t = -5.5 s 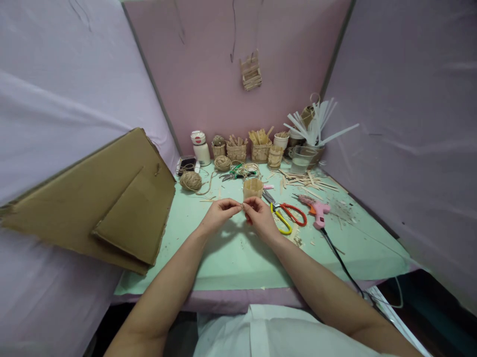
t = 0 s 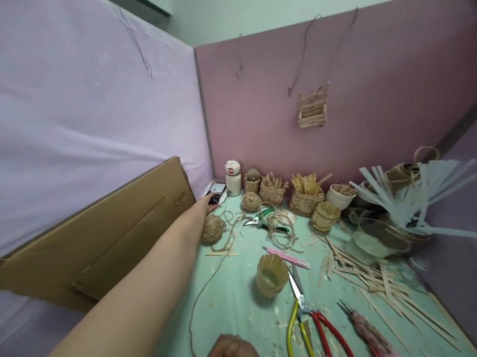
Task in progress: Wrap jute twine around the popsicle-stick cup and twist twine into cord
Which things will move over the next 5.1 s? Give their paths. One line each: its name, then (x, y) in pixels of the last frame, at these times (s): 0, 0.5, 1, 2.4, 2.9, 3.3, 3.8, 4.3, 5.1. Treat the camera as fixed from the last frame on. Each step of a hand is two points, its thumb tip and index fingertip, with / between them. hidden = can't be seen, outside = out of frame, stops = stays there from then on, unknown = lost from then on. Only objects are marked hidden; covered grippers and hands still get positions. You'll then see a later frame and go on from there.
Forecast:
jute twine strand: hidden hidden (207, 353) (240, 288) (241, 294) (241, 290) (240, 313) (234, 305) (236, 299)

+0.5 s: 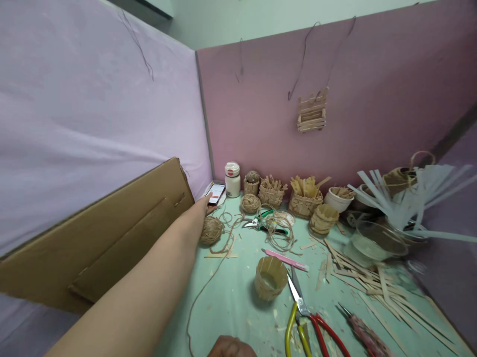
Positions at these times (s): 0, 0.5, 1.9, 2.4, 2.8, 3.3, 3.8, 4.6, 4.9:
jute twine strand: hidden outside (239, 291) (240, 298) (240, 294) (238, 318) (233, 309) (235, 302) (236, 298)

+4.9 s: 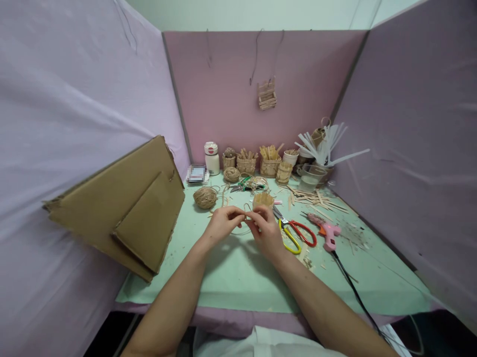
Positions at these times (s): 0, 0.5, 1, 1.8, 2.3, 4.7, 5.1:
left hand: (246, 217)/(247, 217) (249, 222)/(250, 222) (252, 222)/(250, 229) (250, 217)/(248, 220) (251, 221)/(250, 222) (249, 222)/(249, 226) (248, 223)/(253, 223)

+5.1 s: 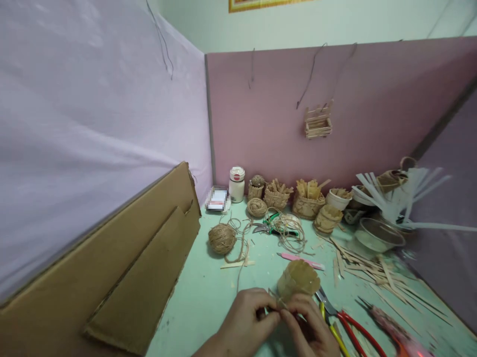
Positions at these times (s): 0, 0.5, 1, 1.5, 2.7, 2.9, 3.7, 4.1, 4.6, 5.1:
jute twine strand: (280, 306) (288, 305) (294, 319) (297, 321) (289, 318) (285, 310) (285, 322) (290, 329) (291, 322) (283, 313)
left hand: (279, 316)/(287, 318) (287, 322)/(287, 324) (291, 329)/(289, 324) (289, 326)/(285, 323) outside outside/(261, 356) (281, 327)/(285, 325) (289, 346)/(288, 346) (288, 332)/(286, 330) (271, 306)/(270, 303)
right hand: (284, 312)/(284, 315) (291, 314)/(290, 314) (304, 317)/(304, 321) (340, 325)/(337, 327) (320, 327)/(316, 327) (327, 325)/(320, 322) (290, 332)/(286, 328) (298, 328)/(294, 326) (303, 317)/(297, 319) (323, 323)/(318, 344)

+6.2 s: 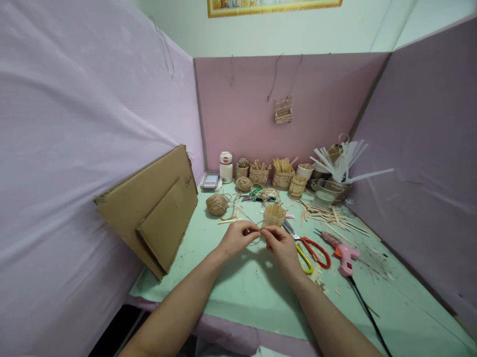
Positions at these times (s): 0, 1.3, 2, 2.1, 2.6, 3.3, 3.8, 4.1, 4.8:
right hand: (263, 230)/(262, 232) (261, 230)/(260, 231) (261, 230)/(260, 231) (261, 230)/(260, 231) (265, 229)/(265, 231) (267, 231)/(264, 232) (267, 229)/(266, 230) (276, 225)/(274, 230) (274, 224)/(267, 231)

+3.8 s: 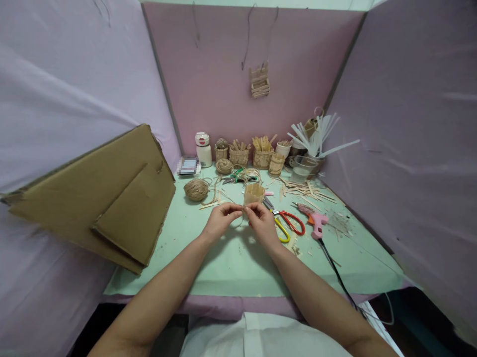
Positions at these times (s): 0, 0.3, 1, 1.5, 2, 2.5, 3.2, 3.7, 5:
left hand: (244, 211)/(243, 210) (241, 213)/(242, 215) (242, 208)/(239, 208) (233, 202)/(231, 201) (243, 215)/(245, 215) (244, 221)/(246, 221) (241, 213)/(243, 212) (242, 214)/(243, 216) (242, 212)/(241, 212)
right hand: (246, 208)/(245, 209) (254, 204)/(253, 209) (252, 203)/(246, 211) (237, 217)/(237, 221) (246, 207)/(242, 209) (256, 201)/(256, 207) (247, 209)/(245, 211) stops

